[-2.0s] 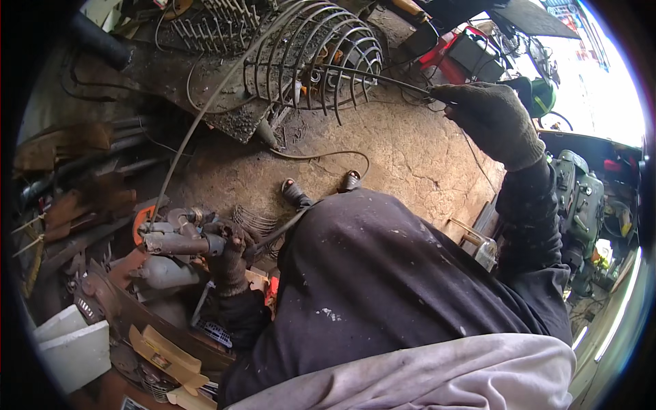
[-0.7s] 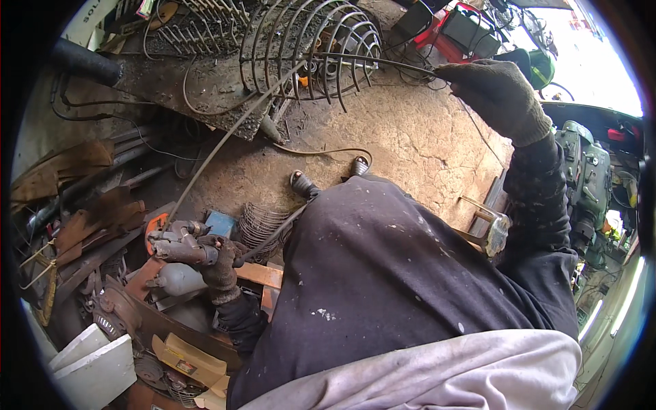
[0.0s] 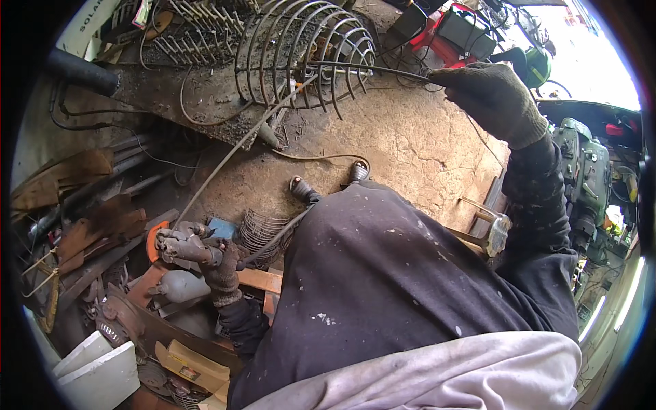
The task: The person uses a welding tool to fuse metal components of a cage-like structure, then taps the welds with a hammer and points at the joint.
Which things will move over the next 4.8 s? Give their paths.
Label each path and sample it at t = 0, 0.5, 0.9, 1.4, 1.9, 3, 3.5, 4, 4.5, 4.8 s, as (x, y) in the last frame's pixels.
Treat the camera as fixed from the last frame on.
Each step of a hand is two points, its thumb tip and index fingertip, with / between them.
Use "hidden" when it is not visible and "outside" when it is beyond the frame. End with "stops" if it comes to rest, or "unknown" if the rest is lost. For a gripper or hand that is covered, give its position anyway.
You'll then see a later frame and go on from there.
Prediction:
welding electrode holder with electrode: (199, 251) (199, 249) (200, 247) (202, 247) (202, 249) (98, 243) (87, 210) (74, 200) (64, 199) (70, 197)
left hand: (228, 246)/(214, 244) (227, 244)/(214, 242) (228, 242)/(216, 241) (230, 242)/(219, 240) (230, 243)/(216, 240) (124, 241)/(109, 243) (109, 215)/(89, 226) (96, 212)/(76, 219) (88, 212)/(70, 217) (90, 213)/(70, 217)

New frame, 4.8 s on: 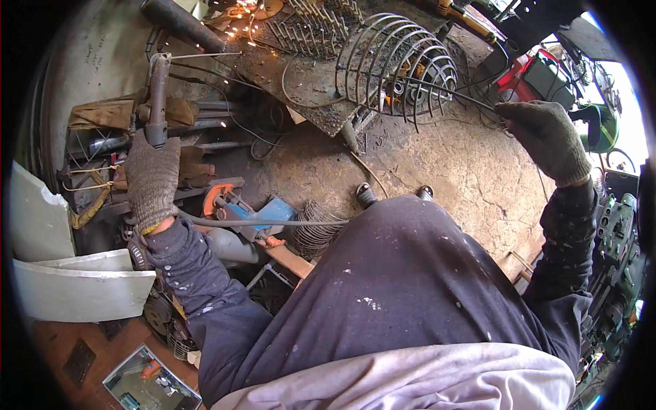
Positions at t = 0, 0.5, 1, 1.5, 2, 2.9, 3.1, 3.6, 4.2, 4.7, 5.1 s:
welding electrode holder with electrode: (157, 121) (153, 128) (148, 135) (157, 129) (152, 132) (151, 213) (188, 221) (223, 207) (227, 203) stops
thin straight metal rod: (454, 92) (476, 102) (450, 90) stops
left hand: (173, 140)/(150, 138) (170, 148)/(161, 150) (175, 148)/(161, 149) (180, 145)/(163, 147) (176, 147)/(164, 149) (184, 208)/(168, 199) (211, 221)/(186, 201) (247, 215)/(236, 201) (249, 207)/(235, 192) stops

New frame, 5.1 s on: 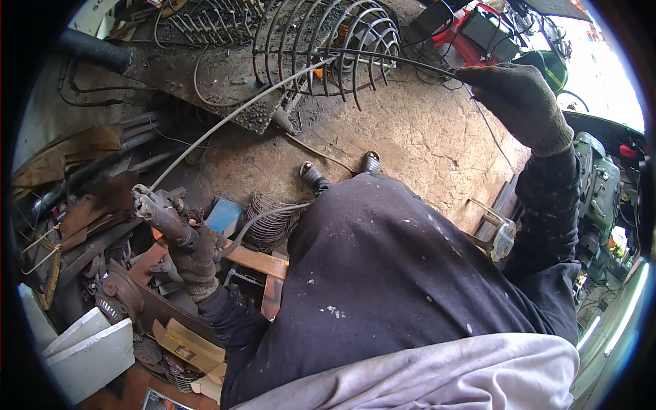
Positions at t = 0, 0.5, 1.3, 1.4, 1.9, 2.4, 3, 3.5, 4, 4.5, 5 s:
welding electrode holder with electrode: (174, 225) (175, 220) (162, 231) (160, 230) (156, 234) (154, 233) (154, 233) (155, 234) (157, 231) (157, 227) (148, 246)
thin straight metal rod: (400, 59) (415, 63) (379, 56) (369, 57) (356, 65) hidden hidden (360, 69) (359, 70) stops
left hand: (198, 232)/(180, 218) (200, 219)/(171, 201) (182, 228)/(162, 212) (185, 231)/(167, 215) (182, 236)/(150, 223) (173, 226)/(137, 215) (162, 227)/(125, 219) (175, 230)/(143, 219) (185, 241)/(177, 229) (186, 239)/(171, 226) (174, 232)/(135, 214)
right hand: (479, 91)/(463, 74) (479, 88)/(467, 73) (459, 93)/(445, 70) (455, 93)/(439, 71) (450, 99)/(431, 79) (453, 102)/(439, 80) (453, 99)/(438, 84) (449, 103)/(430, 86) (452, 103)/(434, 85) (465, 102)/(449, 80) (451, 105)/(434, 83)

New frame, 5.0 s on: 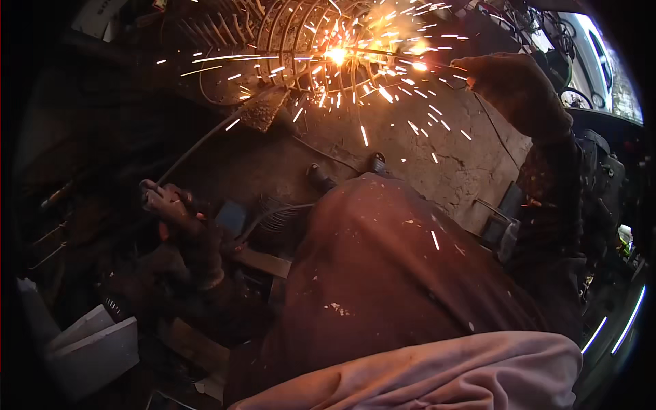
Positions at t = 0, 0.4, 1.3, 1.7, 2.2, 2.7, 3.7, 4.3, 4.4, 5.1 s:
welding electrode holder with electrode: (177, 216) (180, 211) (178, 211) (177, 211) (166, 231) (165, 229) (194, 224) (189, 253) (199, 267) (268, 335)
thin straight metal rod: (400, 56) (404, 52) hidden hidden (401, 65) (402, 66) (251, 174) (287, 220) (290, 228) (329, 268)
left hand: (206, 203)/(166, 184) (204, 209)/(175, 191) (205, 218)/(185, 203) (200, 212)/(172, 198) (191, 223)/(158, 213) (203, 226)/(176, 208) (233, 220)/(215, 177) (216, 230)/(200, 222) (217, 241)/(206, 231) (273, 302)/(267, 302)
right hand: (478, 85)/(463, 66) (484, 83)/(468, 66) (479, 90)/(463, 75) (474, 94)/(459, 78) (475, 93)/(459, 76) (478, 96)/(461, 79) (326, 205)/(312, 185) (442, 71)/(431, 51) (457, 24)/(449, 9) outside

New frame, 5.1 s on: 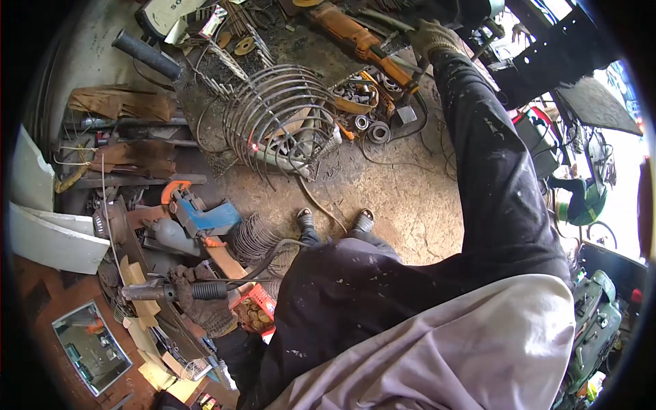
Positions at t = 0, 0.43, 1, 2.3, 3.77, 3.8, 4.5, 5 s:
welding electrode holder with electrode: (169, 292) (160, 279) (153, 137) (224, 99) (234, 109) (232, 109) (232, 109) (180, 120)
thin straight metal rod: (231, 280) (216, 241) (198, 172) (238, 155) (243, 152) (242, 153) (242, 152) (202, 166)
metal hammer: (395, 23) (398, 37) (384, 222) (281, 204) (275, 198) (273, 200) (256, 209) (248, 207)
left hand: (183, 276)/(181, 275) (185, 271)/(173, 259) (183, 151)/(174, 131) (225, 108)/(236, 89) (233, 103)/(243, 84) (232, 103)/(242, 84) (233, 105)/(244, 86) (195, 139)/(203, 118)
right hand: (410, 29)/(420, 20) (407, 30)/(414, 29) (328, 213)/(342, 189) (267, 211)/(282, 203) (275, 211)/(284, 200) (275, 211)/(285, 200) (271, 219)/(279, 207) (261, 226)/(273, 212)

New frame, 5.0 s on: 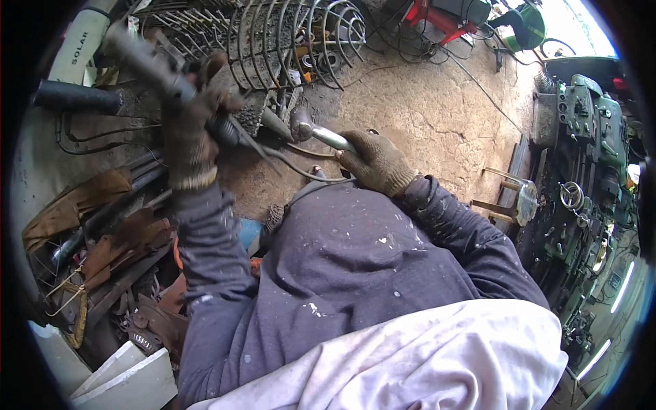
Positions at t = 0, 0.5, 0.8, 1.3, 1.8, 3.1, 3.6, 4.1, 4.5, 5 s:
welding electrode holder with electrode: (174, 85) (130, 219) (139, 208) (179, 86) (206, 41) (139, 222) (159, 171) (242, 116) (293, 124) (290, 122)
thin straight metal rod: (236, 124) (192, 213) (201, 208) (242, 129) (253, 97) (214, 227) (245, 175) (391, 33) (403, 24) (391, 22)
metal hammer: (323, 134) (289, 136) (317, 141) (332, 133) (339, 117) (173, 101) (209, 90) stops
left hand: (213, 89)/(205, 69) (164, 208)/(141, 187) (176, 199)/(155, 166) (221, 90)/(195, 74) (238, 56)/(223, 43) (181, 214)/(144, 189) (217, 160)/(192, 124) (320, 113)/(282, 89) (346, 107)/(312, 97) (335, 102)/(302, 112)
right hand: (339, 158)/(338, 138) (315, 153)/(309, 124) (341, 161)/(336, 133) (354, 149)/(353, 127) (354, 151)/(350, 128) (199, 110)/(200, 99) (294, 185)/(285, 171) (449, 95)/(438, 72) (482, 42)/(460, 29) (456, 25)/(430, 15)

